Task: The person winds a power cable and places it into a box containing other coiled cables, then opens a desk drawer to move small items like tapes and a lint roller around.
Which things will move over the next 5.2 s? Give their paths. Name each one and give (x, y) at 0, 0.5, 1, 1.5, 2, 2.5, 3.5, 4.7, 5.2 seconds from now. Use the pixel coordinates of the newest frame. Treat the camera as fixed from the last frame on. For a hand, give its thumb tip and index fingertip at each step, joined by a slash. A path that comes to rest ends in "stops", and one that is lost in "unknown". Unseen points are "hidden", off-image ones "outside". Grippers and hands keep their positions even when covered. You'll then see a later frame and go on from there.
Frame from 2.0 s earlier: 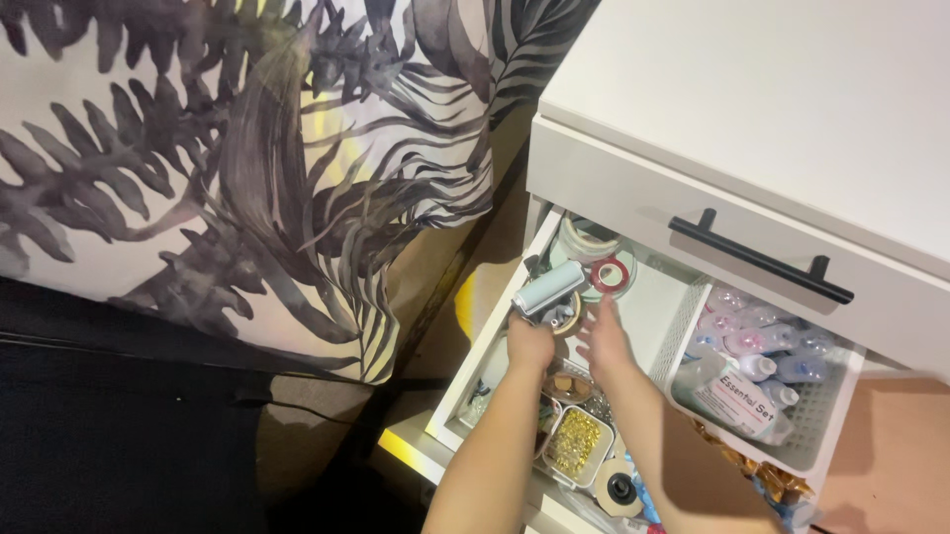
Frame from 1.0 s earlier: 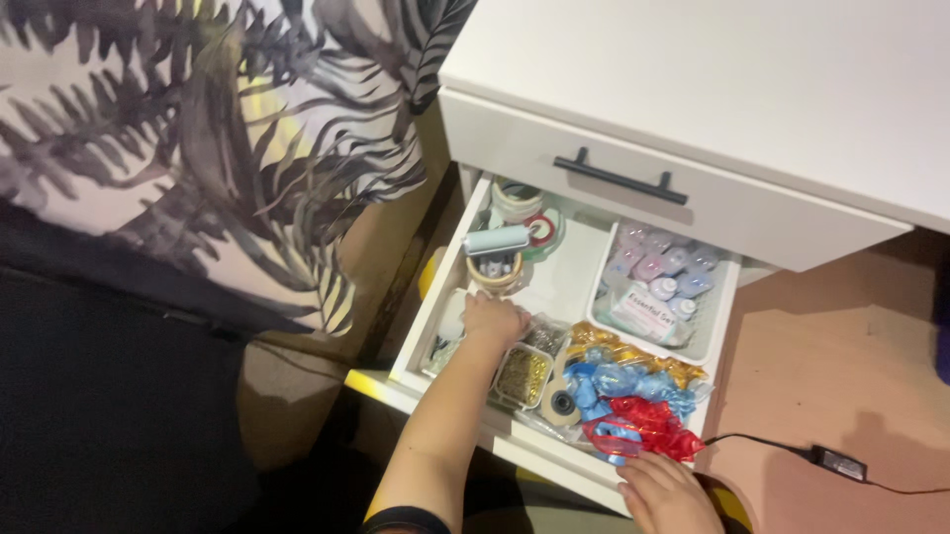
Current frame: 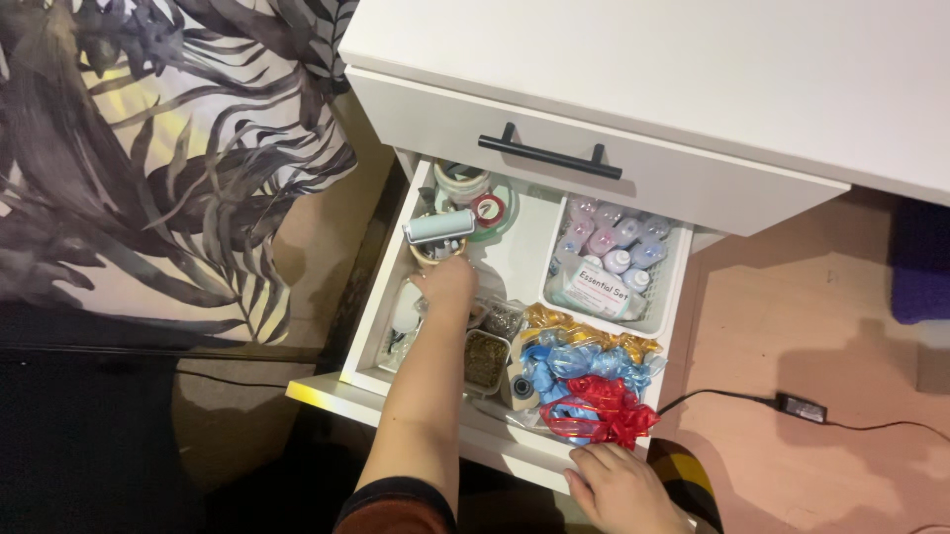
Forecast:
gold ribbon bundle: (589, 332) (589, 332) (589, 332) (583, 333) (526, 334) (509, 217) (515, 213) (517, 249) (511, 247)
sheer light blue ribbon bundle: (597, 363) (597, 363) (597, 363) (605, 365) (516, 262) (533, 217) (531, 226) stops
left hand: (459, 288)/(463, 287) (446, 266)/(445, 261) (478, 285)/(443, 280) (580, 387)/(576, 346) (501, 292)/(484, 280) (529, 237)/(521, 238) (511, 291)/(508, 262) (529, 323)/(547, 330) (527, 333)/(526, 334)

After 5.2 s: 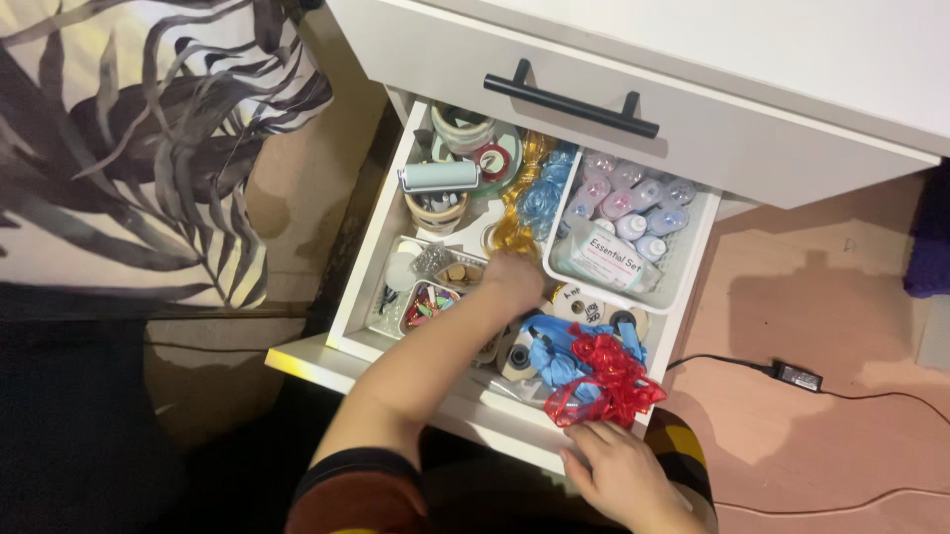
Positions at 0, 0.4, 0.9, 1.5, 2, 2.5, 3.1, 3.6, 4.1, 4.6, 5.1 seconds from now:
gold ribbon bundle: (518, 205) (530, 146) stops
red ribbon bundle: (606, 383) (617, 392) (512, 191) (501, 199) stops
blue satin ribbon bundle: (561, 355) (561, 355) (561, 355) (599, 373) (576, 360) (522, 178) (530, 211) stops
clear plastic bag of twine: hidden hidden (538, 403) (538, 403) (538, 403) (538, 403) (538, 403) (558, 404) (561, 405) (569, 393) (591, 452)
left hand: (531, 303)/(529, 304) (615, 379)/(625, 368) (508, 225)/(493, 214) (569, 375)/(575, 342) (539, 393)/(537, 358) (535, 230)/(517, 204) (529, 263)/(535, 246) (530, 421)/(549, 396) (514, 395)/(520, 395) (560, 409)/(563, 364) (562, 477)/(559, 435)
right hand: (567, 463)/(568, 440) (563, 454)/(564, 431) (562, 455)/(565, 437) (561, 451)/(563, 430) (562, 451)/(565, 430) (560, 457)/(564, 436) (565, 456)/(568, 434) (567, 451)/(569, 434) (636, 416)/(624, 416) (569, 431)/(594, 383) (618, 480)/(663, 377)

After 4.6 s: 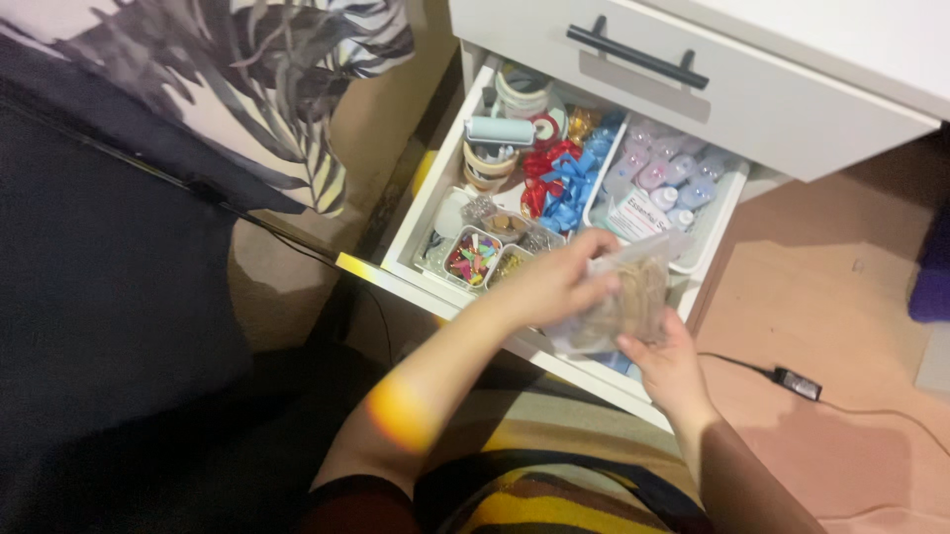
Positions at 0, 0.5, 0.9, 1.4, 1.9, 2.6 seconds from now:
clear plastic bag of twine: (620, 301) (633, 356) (579, 247) (531, 186) (506, 184) (535, 185)
left hand: (622, 296)/(624, 267) (610, 366)/(605, 342) (534, 278)/(520, 243) (494, 294)/(483, 287) (493, 294)/(481, 287) (485, 297)/(479, 285)
right hand: (610, 348)/(635, 310) (652, 387)/(699, 305) (607, 269)/(639, 227) (557, 214)/(569, 194) (521, 213)/(515, 179) (543, 183)/(557, 153)

